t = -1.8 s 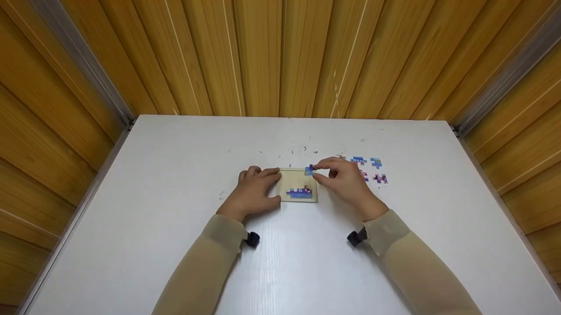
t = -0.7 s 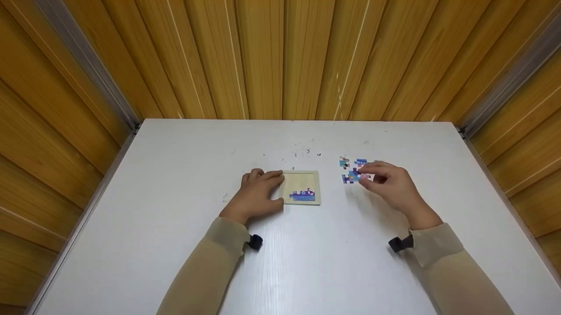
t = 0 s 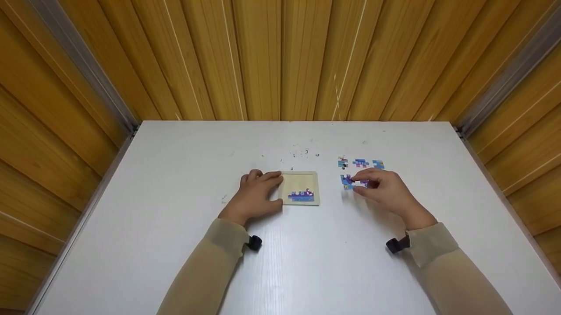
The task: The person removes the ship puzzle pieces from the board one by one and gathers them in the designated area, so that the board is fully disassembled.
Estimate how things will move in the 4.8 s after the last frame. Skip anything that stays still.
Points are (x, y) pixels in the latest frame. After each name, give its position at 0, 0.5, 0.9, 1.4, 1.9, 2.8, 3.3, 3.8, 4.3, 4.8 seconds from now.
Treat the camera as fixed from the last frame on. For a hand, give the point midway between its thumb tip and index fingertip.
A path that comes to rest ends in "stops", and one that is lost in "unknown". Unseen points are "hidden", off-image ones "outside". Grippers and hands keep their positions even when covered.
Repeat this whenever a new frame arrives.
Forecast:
blue and purple corner puzzle piece: (347, 183) (347, 190) (348, 195) stops
right hand: (357, 188) (356, 193) (357, 198) (357, 200) (357, 200) (343, 187) (320, 176) (309, 184) (305, 196) (303, 201)

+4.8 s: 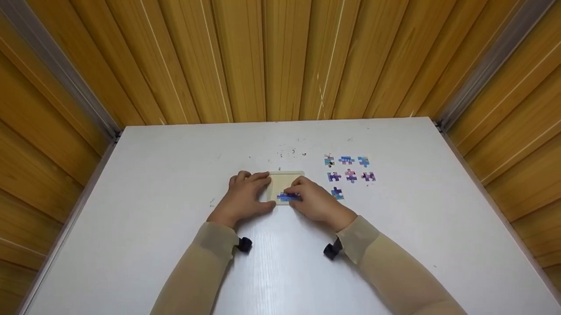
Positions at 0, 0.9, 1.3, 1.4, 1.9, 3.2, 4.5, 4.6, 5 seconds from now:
wide blue edge puzzle piece: (286, 197) (286, 197) (286, 196) (286, 196) (286, 197) (287, 196) (294, 186) (301, 186) (334, 183)
right hand: (291, 200) (292, 200) (292, 201) (292, 200) (292, 200) (294, 197) (308, 190) (314, 189) (347, 187)

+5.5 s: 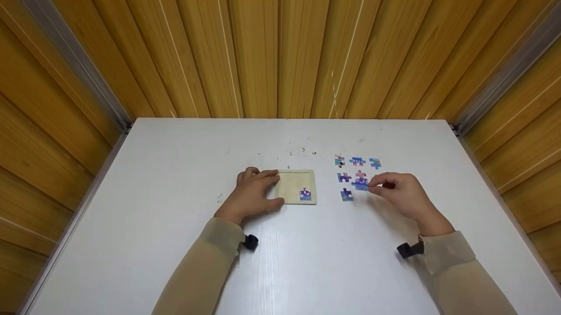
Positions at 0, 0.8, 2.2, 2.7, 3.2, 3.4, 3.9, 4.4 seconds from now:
wide blue edge puzzle piece: (360, 185) (367, 187) (367, 193) stops
right hand: (374, 192) (380, 193) (381, 199) (380, 200) (380, 198) (376, 196) (349, 181) (327, 178)

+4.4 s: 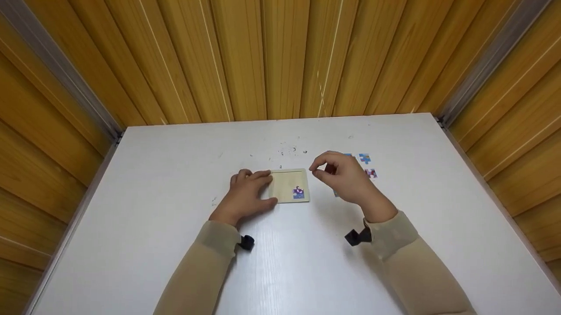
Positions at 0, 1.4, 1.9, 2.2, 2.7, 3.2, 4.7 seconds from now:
blue, magenta and white corner puzzle piece: (298, 192) (299, 194) (299, 194) (299, 194) (299, 194) (299, 194) (361, 175)
right hand: (318, 175) (300, 197) (301, 197) (300, 198) (301, 199) (301, 197) (366, 180)

